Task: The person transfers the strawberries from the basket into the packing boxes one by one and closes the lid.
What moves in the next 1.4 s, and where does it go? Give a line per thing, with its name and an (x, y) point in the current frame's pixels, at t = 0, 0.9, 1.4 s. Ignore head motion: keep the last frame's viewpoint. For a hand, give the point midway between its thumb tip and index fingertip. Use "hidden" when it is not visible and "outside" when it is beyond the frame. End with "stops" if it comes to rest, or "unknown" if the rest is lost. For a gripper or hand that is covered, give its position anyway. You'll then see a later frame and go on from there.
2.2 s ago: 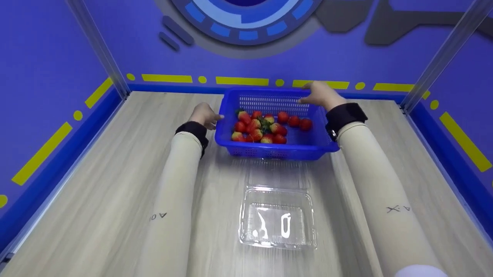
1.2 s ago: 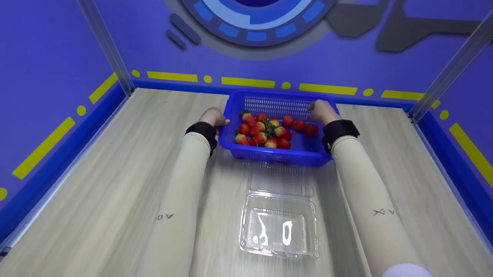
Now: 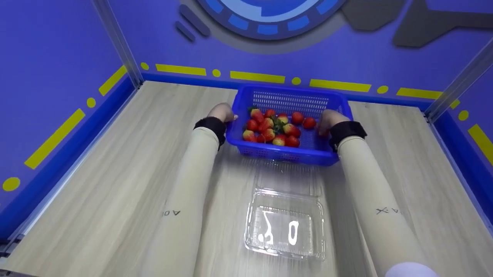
red cherry-like fruit with stem: (321, 131) (321, 115) hidden
right hand: (324, 137) (324, 122) unknown

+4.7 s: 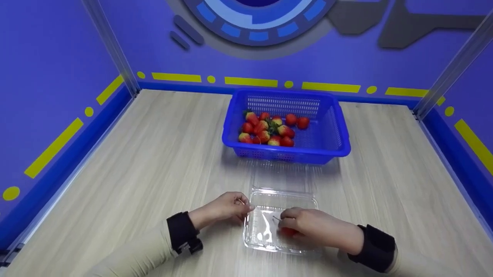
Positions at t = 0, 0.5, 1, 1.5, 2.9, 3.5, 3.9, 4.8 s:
left hand: (254, 212) (245, 199) (235, 148) (232, 109) (232, 120) stops
right hand: (288, 233) (290, 236) (295, 200) (309, 127) (301, 105) (304, 113) (305, 119) (303, 128)

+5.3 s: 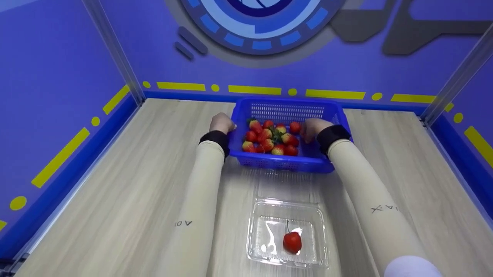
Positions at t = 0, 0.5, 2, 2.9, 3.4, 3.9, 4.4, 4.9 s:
red cherry-like fruit with stem: (303, 133) (305, 131) (315, 145) (309, 213) (307, 229) (302, 234) stops
left hand: (235, 129) (235, 129) (250, 153) (250, 213) (252, 222) (256, 225) stops
right hand: (309, 144) (308, 140) (314, 152) (308, 219) (308, 234) (304, 239) stops

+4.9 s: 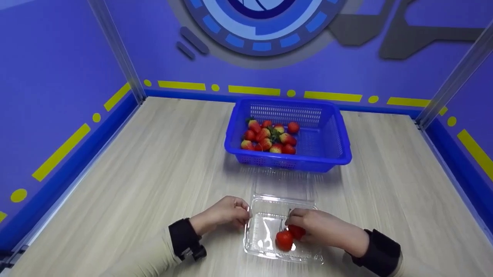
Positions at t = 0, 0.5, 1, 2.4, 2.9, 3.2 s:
left hand: (254, 220) (254, 220) (254, 220) (226, 132) (233, 101) unknown
right hand: (298, 234) (298, 234) (298, 233) (320, 166) (320, 108) unknown

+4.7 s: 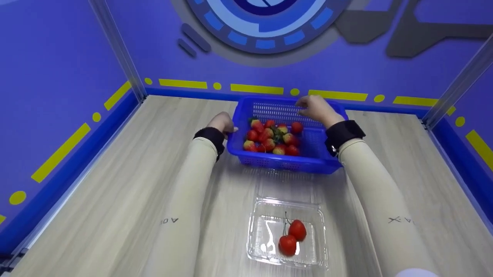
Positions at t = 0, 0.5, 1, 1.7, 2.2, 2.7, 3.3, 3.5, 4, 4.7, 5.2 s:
red cherry-like fruit with stem: (297, 128) (297, 128) (296, 127) (300, 131) (301, 131) (307, 107) (312, 97) (312, 103) (310, 131) (301, 209) (303, 226)
left hand: (238, 134) (237, 132) (237, 132) (238, 131) (239, 129) (237, 132) (245, 114) (245, 120) (250, 143) (254, 203) (257, 218)
right hand: (300, 113) (300, 125) (297, 130) (304, 138) (304, 137) (308, 113) (312, 101) (311, 107) (309, 138) (301, 215) (304, 230)

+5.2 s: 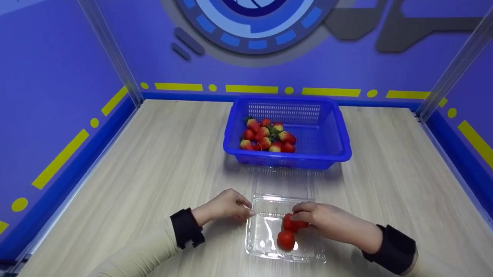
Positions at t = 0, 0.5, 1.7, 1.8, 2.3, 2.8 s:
left hand: (256, 215) (255, 217) (256, 216) (256, 216) (247, 190) unknown

